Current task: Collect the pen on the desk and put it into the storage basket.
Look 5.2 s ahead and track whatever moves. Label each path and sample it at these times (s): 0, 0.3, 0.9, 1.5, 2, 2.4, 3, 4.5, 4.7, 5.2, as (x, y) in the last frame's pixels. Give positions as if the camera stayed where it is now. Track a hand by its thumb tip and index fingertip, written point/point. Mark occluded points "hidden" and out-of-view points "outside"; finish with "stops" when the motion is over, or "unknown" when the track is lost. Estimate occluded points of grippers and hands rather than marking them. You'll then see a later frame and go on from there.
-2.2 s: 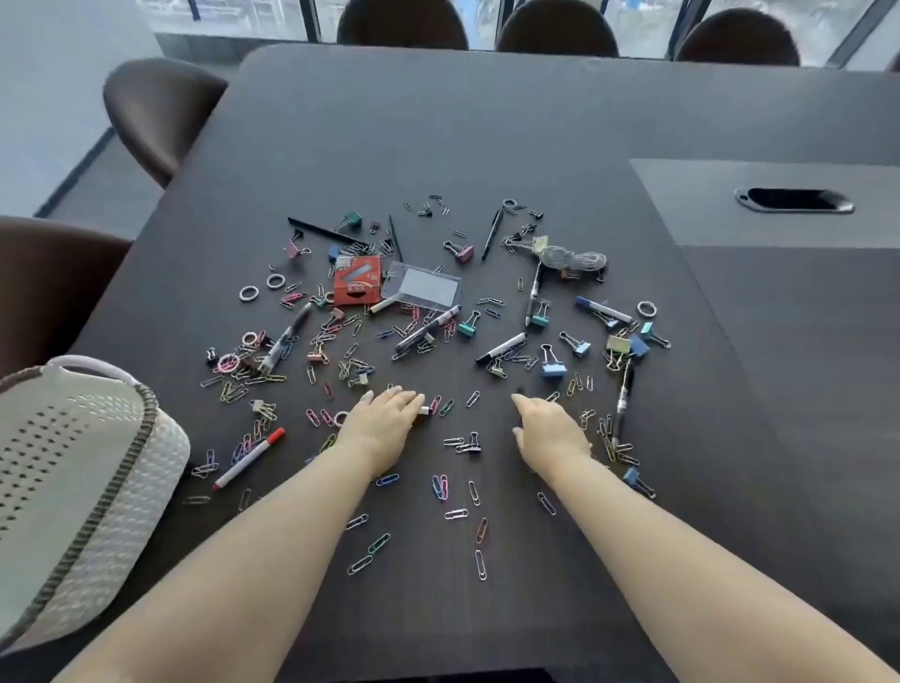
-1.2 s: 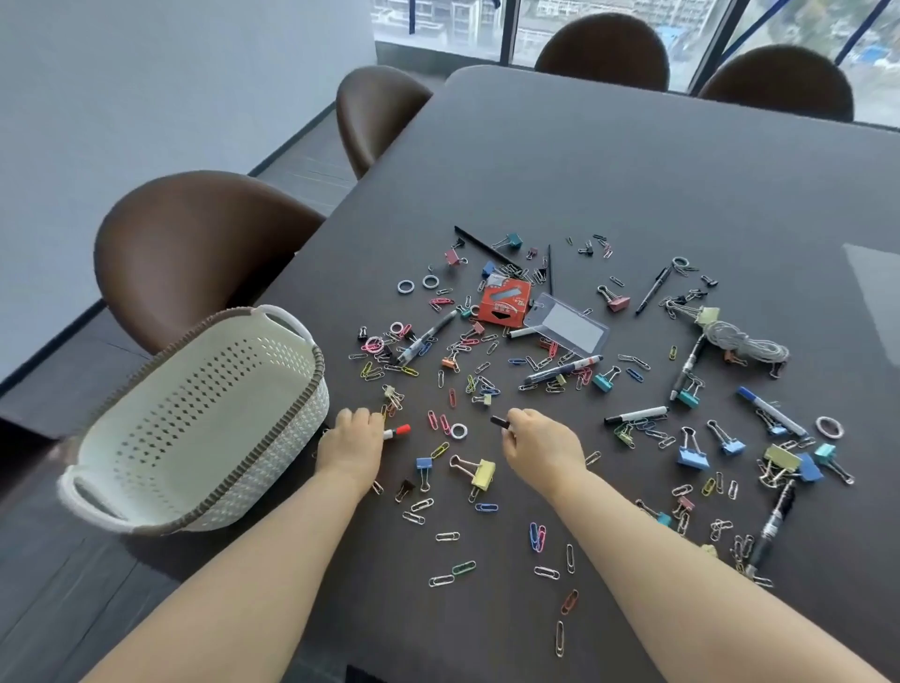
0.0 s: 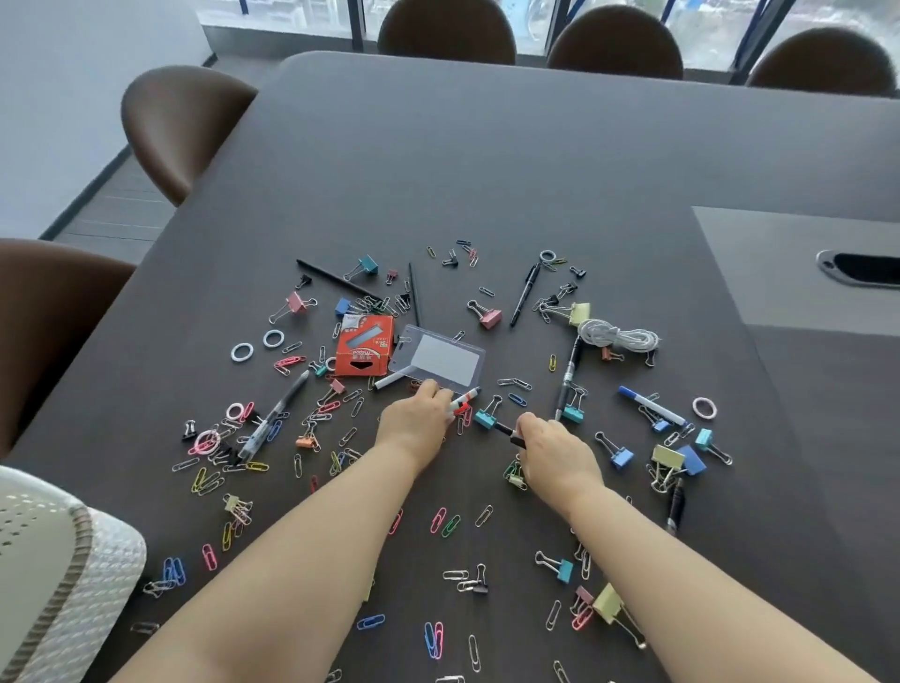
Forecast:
black-tipped pen: (516, 441) (515, 431) (420, 428) (467, 391) (551, 366) (523, 369) (543, 430) (644, 388) (630, 380) (603, 334)
grey pen with orange label: (463, 400) (461, 403) (294, 385) (354, 347) (418, 358) (417, 373) (433, 400) (545, 358) (538, 330) (536, 286)
clear gel pen with grey grip: (274, 415) (274, 415) (287, 393) hidden hidden hidden hidden hidden hidden hidden
slim white marker: (394, 377) (394, 377) (394, 377) (394, 377) (408, 364) (408, 374) hidden hidden hidden hidden
black and white gel pen: (568, 377) (568, 377) (568, 377) (568, 377) (575, 348) (538, 369) hidden hidden hidden hidden
white marker with blue cap: (652, 407) (652, 407) (652, 407) (652, 407) (652, 407) (652, 407) (652, 407) (635, 396) (636, 390) hidden
black ballpoint pen: (525, 293) (525, 293) (525, 293) (525, 293) (525, 293) (525, 293) (525, 293) (525, 293) (525, 293) (534, 273)
left hand: (448, 410)/(444, 393) (442, 410)/(437, 403) (279, 406)/(269, 396) (342, 364)/(333, 359) (402, 373)/(398, 356) (409, 377)/(401, 372) (423, 428)/(417, 421) (529, 372)/(528, 373) (526, 342)/(521, 345) (525, 291)/(511, 287)
right hand: (528, 445)/(524, 433) (519, 433)/(520, 420) (423, 431)/(435, 438) (466, 393)/(476, 407) (556, 377)/(562, 359) (549, 387)/(550, 370) (535, 434)/(557, 459) (658, 404)/(659, 397) (642, 389)/(641, 388) (599, 347)/(605, 352)

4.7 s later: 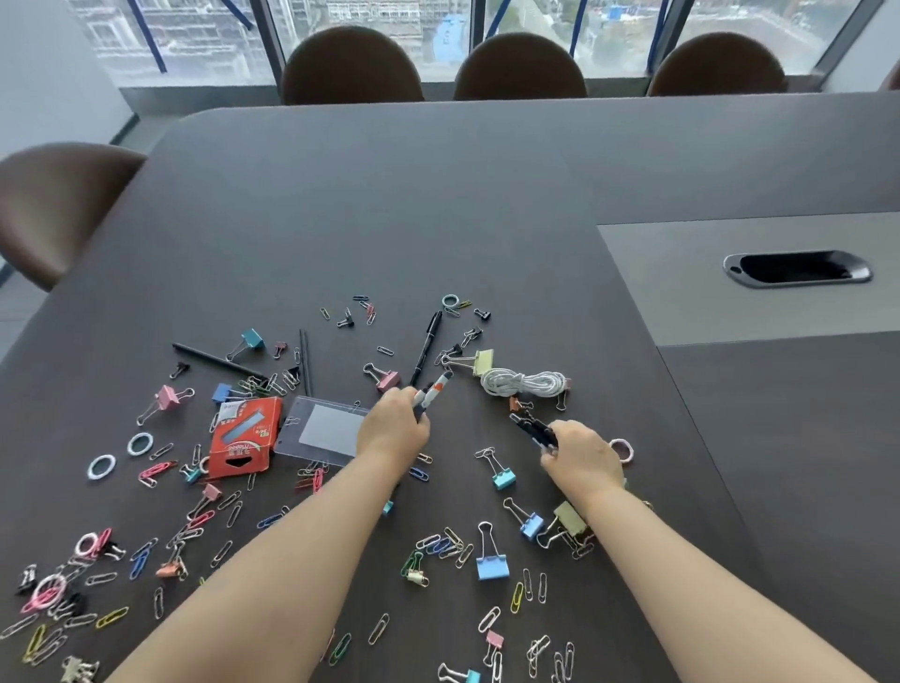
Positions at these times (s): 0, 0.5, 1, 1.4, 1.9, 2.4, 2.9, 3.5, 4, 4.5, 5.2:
black-tipped pen: (537, 432) (504, 385) (470, 408) (369, 408) (309, 345) (313, 360) (324, 364) (290, 340) (8, 550) outside outside
grey pen with orange label: (432, 393) (437, 337) (388, 358) (218, 398) (205, 339) (213, 338) (226, 346) (171, 360) outside hidden hidden
black ballpoint pen: (426, 346) (432, 324) (384, 335) (226, 377) (211, 326) (219, 331) hidden hidden hidden hidden hidden
thin black pen: (305, 362) (305, 362) (305, 362) (305, 362) (305, 362) (309, 358) (318, 355) (274, 323) outside outside outside
long black pen: (219, 362) (219, 362) (219, 362) (219, 362) (219, 362) (235, 372) (238, 378) (182, 335) outside outside hidden
left hand: (419, 408)/(416, 412) (424, 345)/(412, 342) (383, 371)/(368, 371) (211, 422)/(203, 425) (205, 357)/(198, 362) (226, 360)/(204, 361) (235, 366)/(221, 376) (183, 391)/(178, 389) outside outside outside
right hand: (548, 442)/(551, 440) (501, 400)/(509, 405) (472, 421)/(486, 422) (378, 429)/(385, 424) (298, 363)/(318, 364) (313, 374)/(325, 377) (321, 376)/(328, 380) (291, 364)/(291, 366) outside/(16, 572) outside outside

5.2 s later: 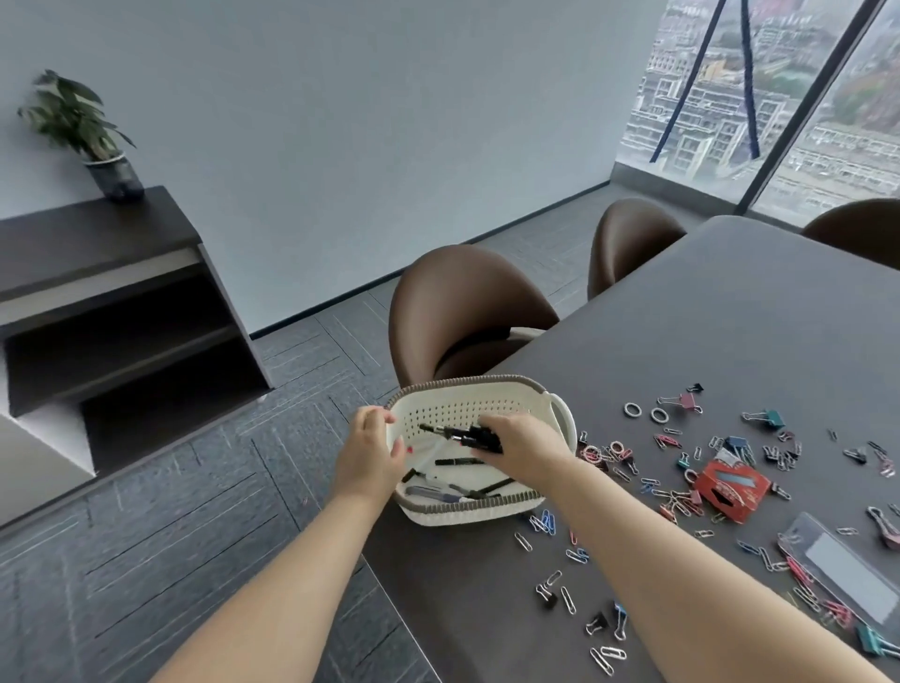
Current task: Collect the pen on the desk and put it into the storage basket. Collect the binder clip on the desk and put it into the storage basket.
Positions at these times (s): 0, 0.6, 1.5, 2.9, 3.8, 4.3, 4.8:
white storage basket: (471, 451) (469, 445) (453, 448) stops
large yellow binder clip: (694, 662) (694, 662) (694, 662) outside outside outside outside
left hand: (398, 435)/(390, 420) (418, 423)/(415, 411) (638, 647)/(626, 561) outside/(733, 624) outside outside outside
right hand: (471, 444)/(481, 437) (496, 437)/(493, 432) (701, 669)/(725, 637) outside outside outside outside

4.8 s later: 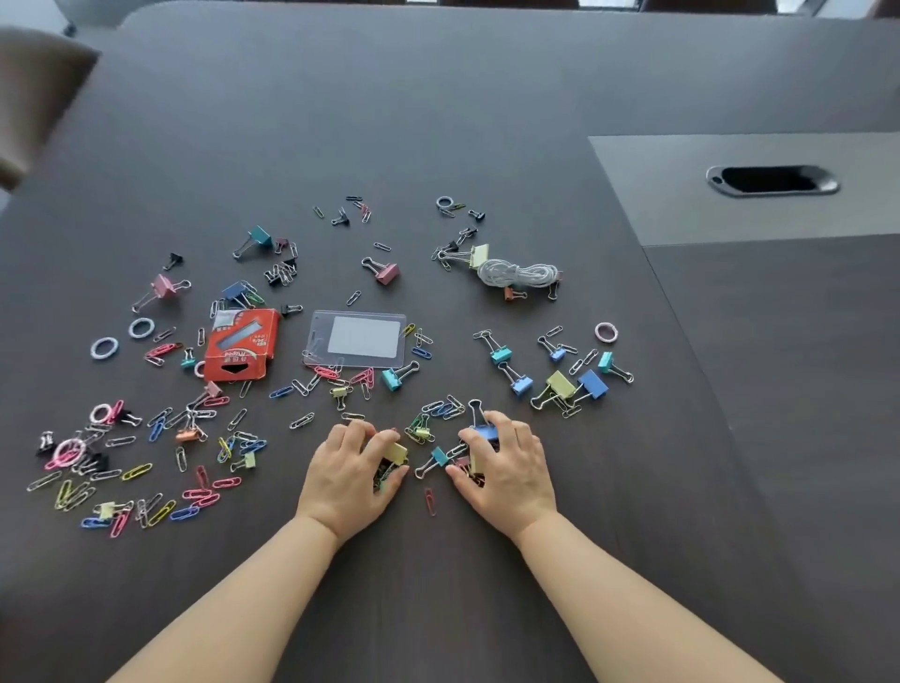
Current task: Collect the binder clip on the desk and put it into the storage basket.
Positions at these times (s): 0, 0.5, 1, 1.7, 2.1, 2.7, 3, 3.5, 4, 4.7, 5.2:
large yellow binder clip: (395, 453) (391, 455) (355, 475) outside hidden hidden hidden hidden hidden hidden hidden
light blue binder clip: (485, 432) (477, 438) (320, 450) outside outside hidden hidden hidden hidden hidden hidden
turquoise binder clip: (501, 353) (501, 353) (501, 353) (501, 353) (501, 353) (501, 353) (501, 353) (501, 353) (501, 353) (503, 353) (479, 381)
left hand: (403, 465)/(391, 434) (408, 454)/(383, 438) (371, 473)/(361, 437) outside outside outside outside (286, 541)/(260, 473) (341, 545)/(318, 444) (404, 419)/(372, 348) (384, 393)/(370, 381)
right hand: (454, 464)/(468, 437) (446, 476)/(472, 428) (445, 460)/(449, 442) outside outside outside (138, 497)/(155, 462) (407, 571)/(451, 509) (398, 530)/(484, 457) (426, 427)/(472, 347) (439, 384)/(458, 366)

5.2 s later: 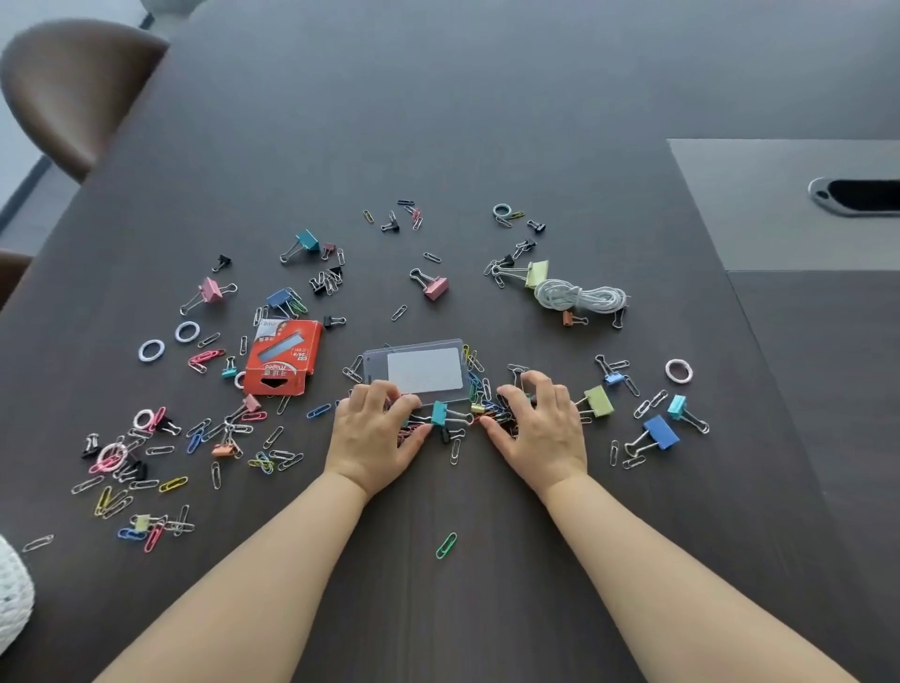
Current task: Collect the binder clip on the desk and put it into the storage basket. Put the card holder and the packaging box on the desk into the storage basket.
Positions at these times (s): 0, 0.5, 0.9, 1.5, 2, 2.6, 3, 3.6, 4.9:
red packaging box: (283, 356) (283, 356) (283, 356) (283, 356) (283, 356) (283, 356) (283, 356) (294, 350) outside
clear card holder: (418, 372) (418, 372) (418, 372) (418, 372) (418, 372) (418, 372) (418, 372) (396, 381) outside
turquoise binder clip: (528, 415) (501, 440) (426, 431) outside hidden hidden hidden hidden hidden
left hand: (426, 423)/(411, 406) (417, 441)/(399, 455) (289, 453)/(284, 471) outside outside outside (35, 533)/(69, 519) (299, 372)/(263, 335) outside
right hand: (485, 416)/(506, 397) (479, 453)/(504, 440) (396, 435)/(413, 436) outside outside outside (260, 492)/(259, 464) (407, 392)/(406, 333) outside

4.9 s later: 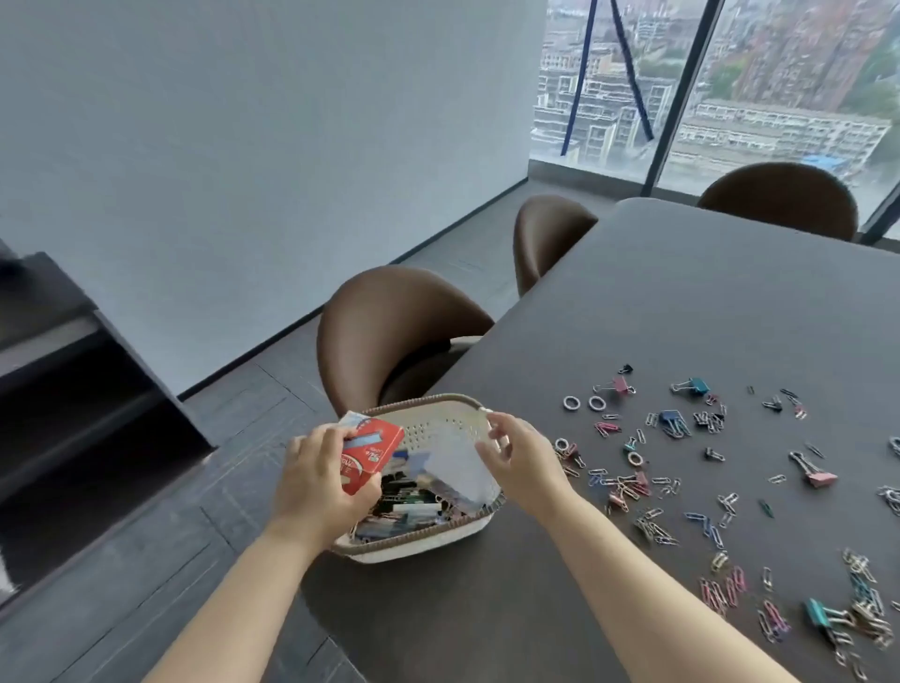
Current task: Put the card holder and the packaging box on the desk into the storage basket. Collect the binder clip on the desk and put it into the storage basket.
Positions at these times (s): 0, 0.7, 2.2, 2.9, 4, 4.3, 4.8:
red packaging box: (366, 451) (374, 491) stops
clear card holder: (458, 469) hidden (457, 487) stops
dark blue binder clip: (669, 418) (669, 418) (669, 418) (669, 418) (715, 485) (630, 435) (467, 412)
pink binder clip: (620, 384) (620, 384) (620, 384) (628, 381) hidden hidden (430, 479)
left hand: (379, 475)/(350, 428) (495, 470)/(493, 466) (628, 516)/(583, 437) (644, 426)/(631, 375) (630, 450)/(613, 450) (529, 424)/(507, 420) (397, 441)/(389, 445)
right hand: (481, 437)/(481, 412) (586, 481)/(584, 477) (653, 534)/(717, 497) (655, 431)/(678, 394) (701, 476)/(716, 481) (612, 427)/(625, 432) (444, 411)/(457, 408)

